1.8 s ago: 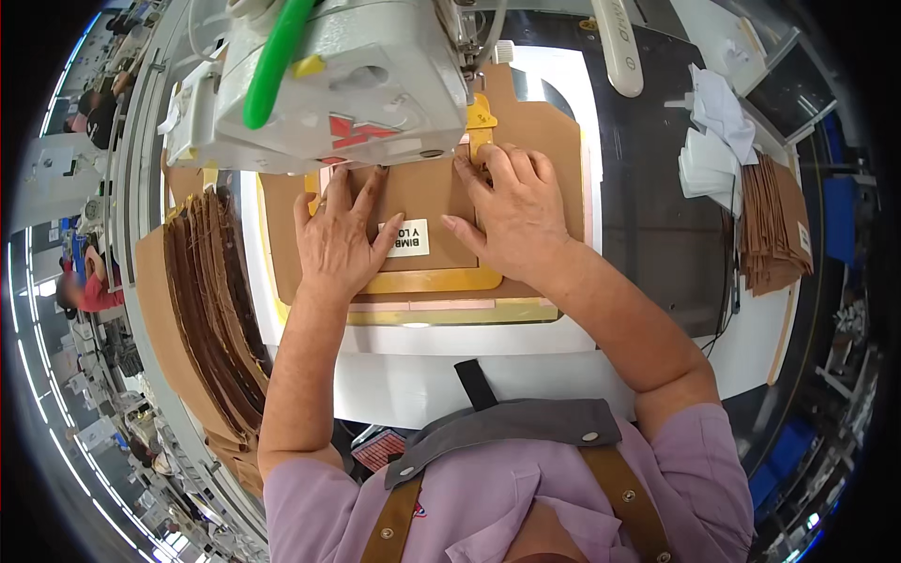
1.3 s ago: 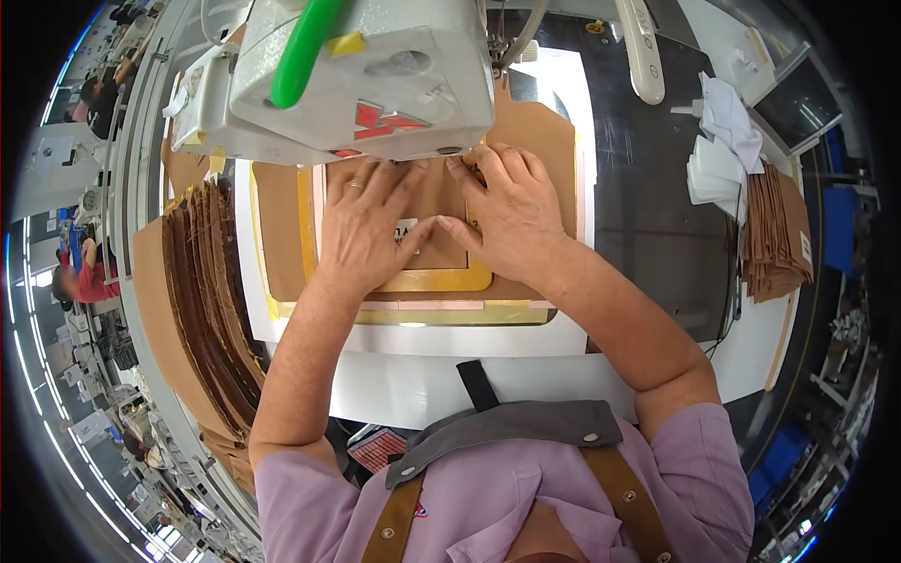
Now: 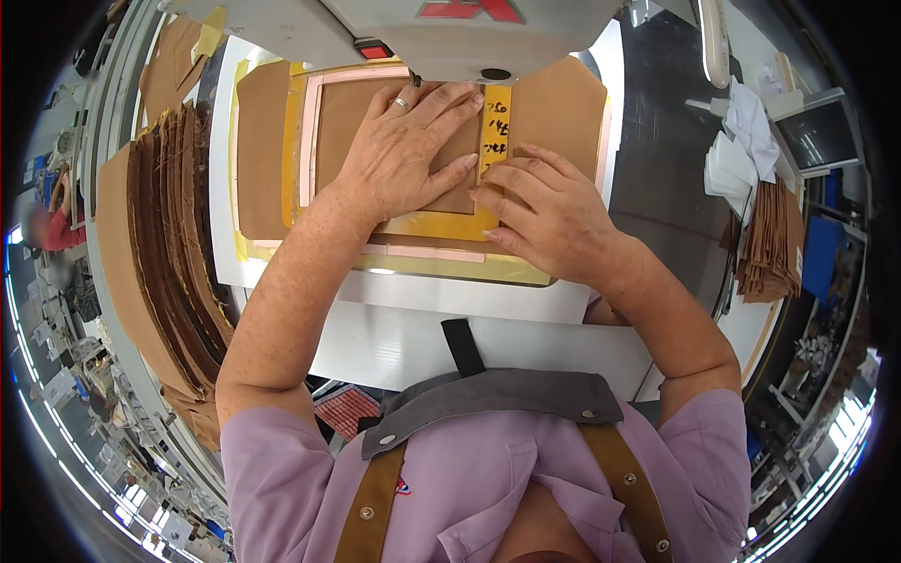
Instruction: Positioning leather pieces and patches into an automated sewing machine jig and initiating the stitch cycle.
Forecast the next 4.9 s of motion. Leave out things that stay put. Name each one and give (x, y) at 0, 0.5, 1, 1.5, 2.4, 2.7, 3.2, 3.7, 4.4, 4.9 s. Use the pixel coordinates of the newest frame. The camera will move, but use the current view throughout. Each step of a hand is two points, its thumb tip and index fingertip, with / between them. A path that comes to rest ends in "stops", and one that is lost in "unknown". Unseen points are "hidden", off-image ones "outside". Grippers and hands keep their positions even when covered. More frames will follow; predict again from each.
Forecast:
brown panel with labeled pocket: (415, 158) (428, 152) (455, 145) (456, 147) (476, 105) (469, 93) (565, 32) (580, 41) (605, 68) (605, 68)
left hand: (468, 159)/(476, 100) (463, 158)/(476, 103) (461, 160)/(471, 110) (461, 155)/(474, 101) (439, 161)/(457, 133) (433, 144)/(451, 115) (440, 116)/(431, 84) (442, 126)/(428, 84) (341, 279)/(291, 247) (345, 267)/(299, 229)
right hand: (488, 244)/(484, 207) (482, 245)/(479, 213) (479, 255)/(474, 216) (480, 244)/(476, 207) (489, 173)/(482, 138) (503, 145)/(491, 100) (509, 110)/(509, 76) (501, 119)/(500, 83) (578, 98)/(616, 62) (633, 123)/(669, 104)

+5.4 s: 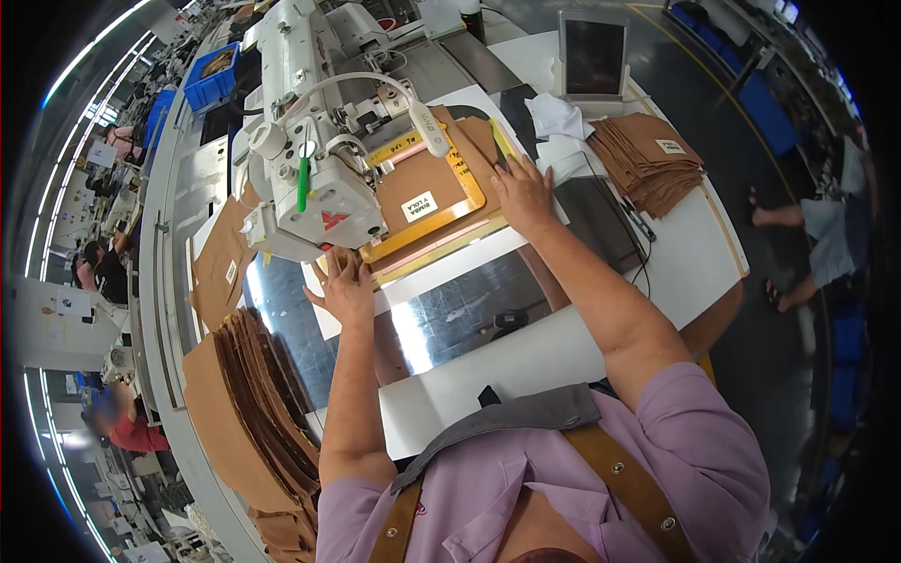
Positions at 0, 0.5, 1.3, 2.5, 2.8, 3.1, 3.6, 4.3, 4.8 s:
brown panel with labeled pocket: (418, 187) (445, 274) (465, 276) (682, 254) (679, 252) (690, 259) stops
small white backing piece: hidden hidden hidden hidden hidden hidden hidden (549, 166) (445, 272)
left hand: (363, 266)/(355, 259) (410, 370)/(381, 367) (395, 354)/(374, 354) (539, 346)/(541, 329) (460, 390)/(457, 379) (451, 396)/(449, 385) (436, 384)/(436, 375) (434, 358)/(432, 352) (420, 277)/(422, 275)
right hand: (493, 182)/(497, 168) (553, 260)/(560, 231) (552, 258)/(570, 250) (658, 281)/(668, 254) (657, 251)/(665, 232) (563, 179)/(567, 170) (549, 156)/(550, 156) (554, 152)/(557, 153) (460, 279)/(456, 259)

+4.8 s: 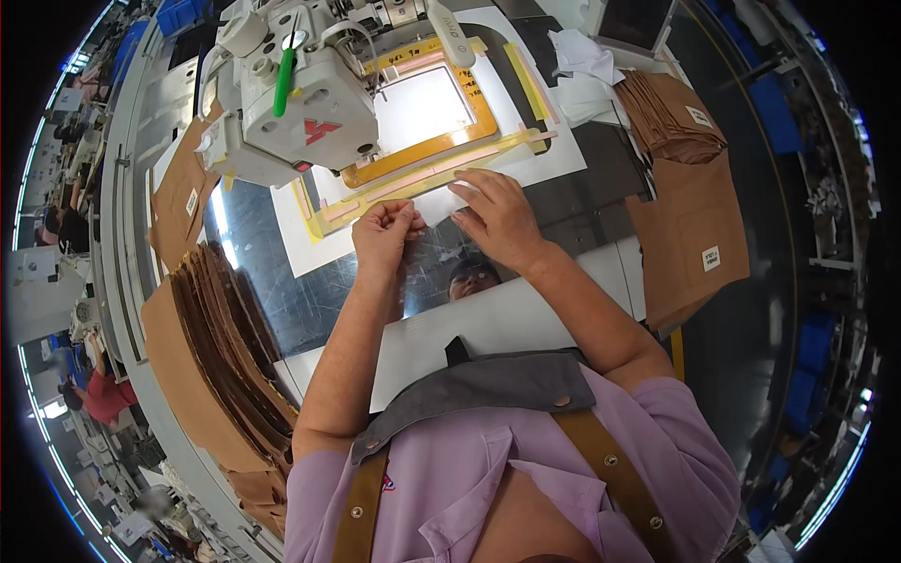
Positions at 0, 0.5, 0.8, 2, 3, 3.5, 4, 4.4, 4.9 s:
plain brown panel: (183, 380) (183, 380) (183, 380) (183, 380) (183, 380) (183, 380) (191, 377) (190, 382) (409, 295)
left hand: (409, 208)/(410, 206) (443, 224)/(436, 197) (437, 251)/(442, 211) (433, 210)/(391, 176) (390, 200)/(350, 181) (257, 384)/(236, 383) (231, 411)/(228, 410) (186, 372)/(186, 372) (500, 339)/(498, 331)
right hand: (457, 215)/(456, 192) (467, 242)/(469, 197) (445, 239)/(441, 191) (452, 192)/(471, 145) (442, 182)/(472, 136) (481, 154)/(513, 118) (489, 152)/(507, 114) (486, 218)/(481, 182) (437, 271)/(413, 250)

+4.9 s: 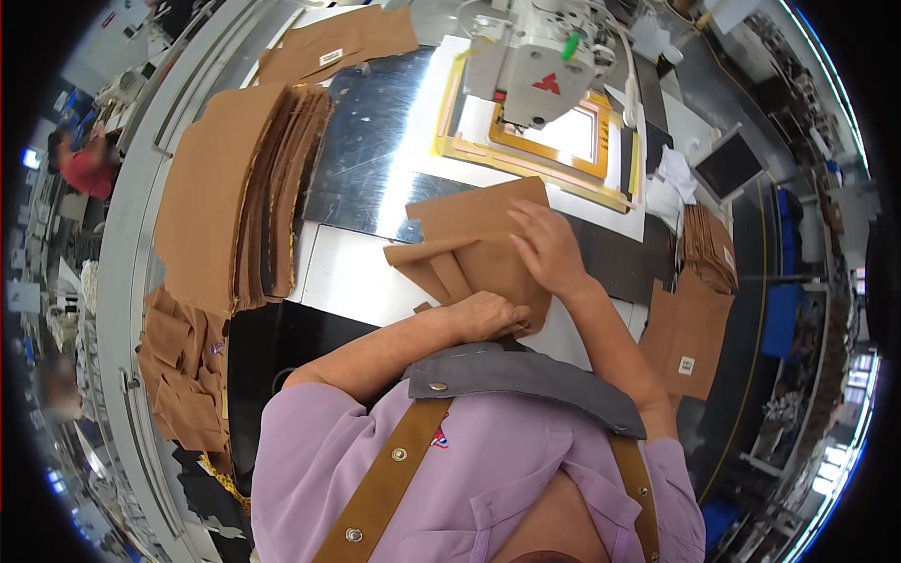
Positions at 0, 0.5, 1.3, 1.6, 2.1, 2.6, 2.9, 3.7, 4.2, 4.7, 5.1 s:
plain brown panel: (476, 246) (471, 252) (511, 255) (521, 249) (523, 219) (532, 156) (548, 150) (561, 144) (564, 135) (561, 131) (558, 130)
left hand: (519, 327)/(519, 321) (412, 285)/(407, 266) (458, 185)/(456, 157) (466, 159)/(458, 157) (467, 113)/(466, 105) (408, 104)/(411, 94) (414, 115)/(419, 103) (476, 184)/(459, 142) (469, 180)/(460, 143) (456, 175)/(452, 143) (451, 168)/(447, 139)
right hand: (517, 240)/(513, 212) (542, 266)/(558, 245) (585, 223)/(590, 222) (601, 205)/(608, 216) (604, 154)/(608, 163) (607, 94)/(613, 95) (629, 117)/(634, 118) (617, 221)/(632, 200) (613, 226)/(628, 205) stops

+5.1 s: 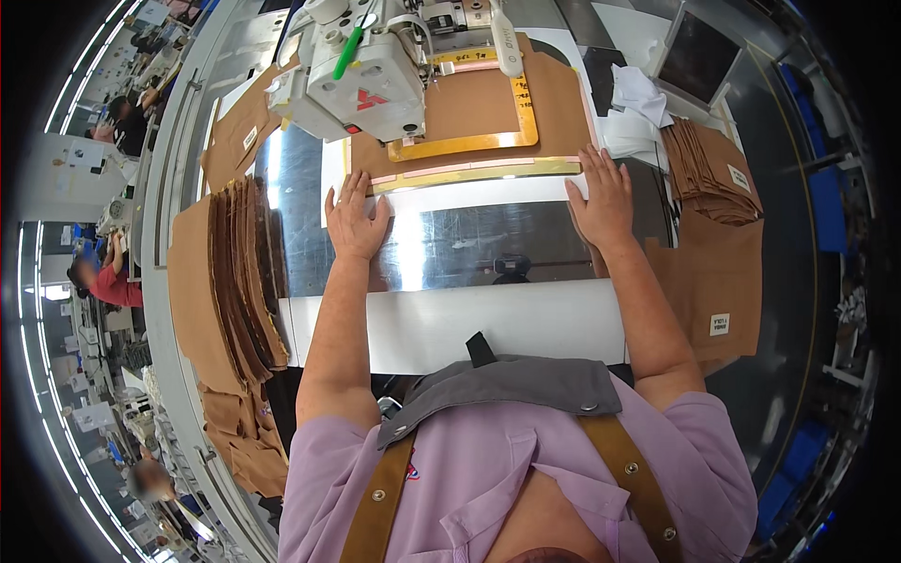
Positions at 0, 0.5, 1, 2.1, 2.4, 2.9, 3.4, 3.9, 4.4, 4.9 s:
plain brown panel: (467, 110) (465, 112) (477, 110) (549, 121) stops
brown pocket patch with white label: (728, 166) (728, 166) (728, 166) (736, 177) (629, 154) (493, 218) (476, 144) (466, 138) (465, 140) (459, 142)
left hand: (379, 199)/(365, 173) (376, 201)/(360, 177) (365, 201)/(349, 182) (405, 228)/(399, 206) (465, 209)/(466, 198) (461, 219)/(455, 198) unknown
right hand: (570, 183)/(583, 152) (572, 185)/(583, 153) (564, 183)/(581, 153) (738, 190)/(737, 189) (591, 193)/(594, 186) (503, 184)/(509, 175) (472, 102)/(478, 103) (513, 93)/(516, 92) (505, 94)/(514, 89) (502, 102)/(510, 95)

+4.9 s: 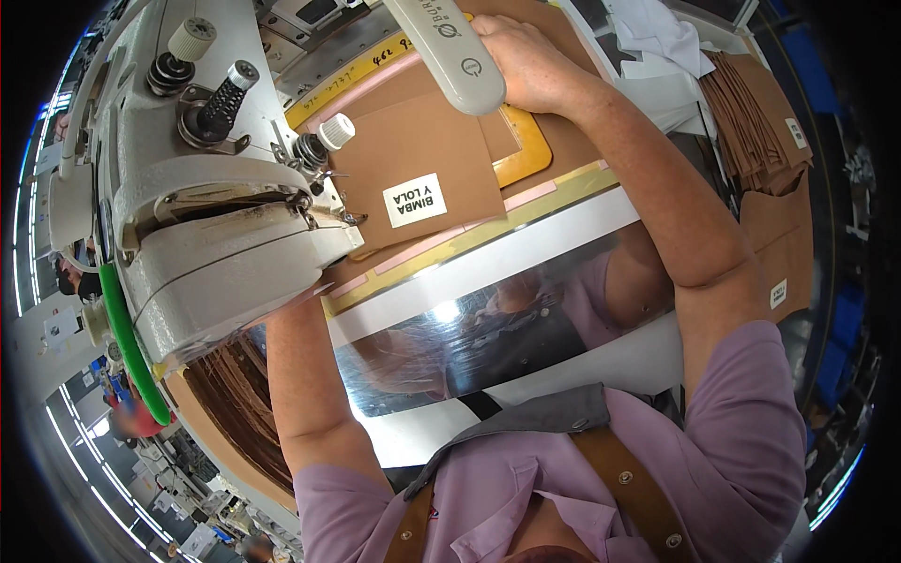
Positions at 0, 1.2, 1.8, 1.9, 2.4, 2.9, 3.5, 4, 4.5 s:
brown pocket patch with white label: (415, 172) (420, 140) (419, 141) (419, 141) (412, 148) (385, 177) (387, 169) stops
left hand: (309, 186)/(288, 178) (311, 153)/(290, 147) (316, 132)/(295, 126) (317, 124)/(294, 117) (310, 132)/(289, 122) (307, 134)/(298, 124) (374, 272)/(356, 247) (408, 244)/(373, 218) (417, 245)/(376, 213)
right hand: (451, 93)/(458, 75) (453, 48)/(466, 48) (456, 43)/(464, 44) (457, 43)/(464, 43) (449, 46)/(454, 40) (356, 150)/(344, 131) (366, 178)/(337, 128) (368, 179)/(339, 130) (369, 184)/(338, 128)

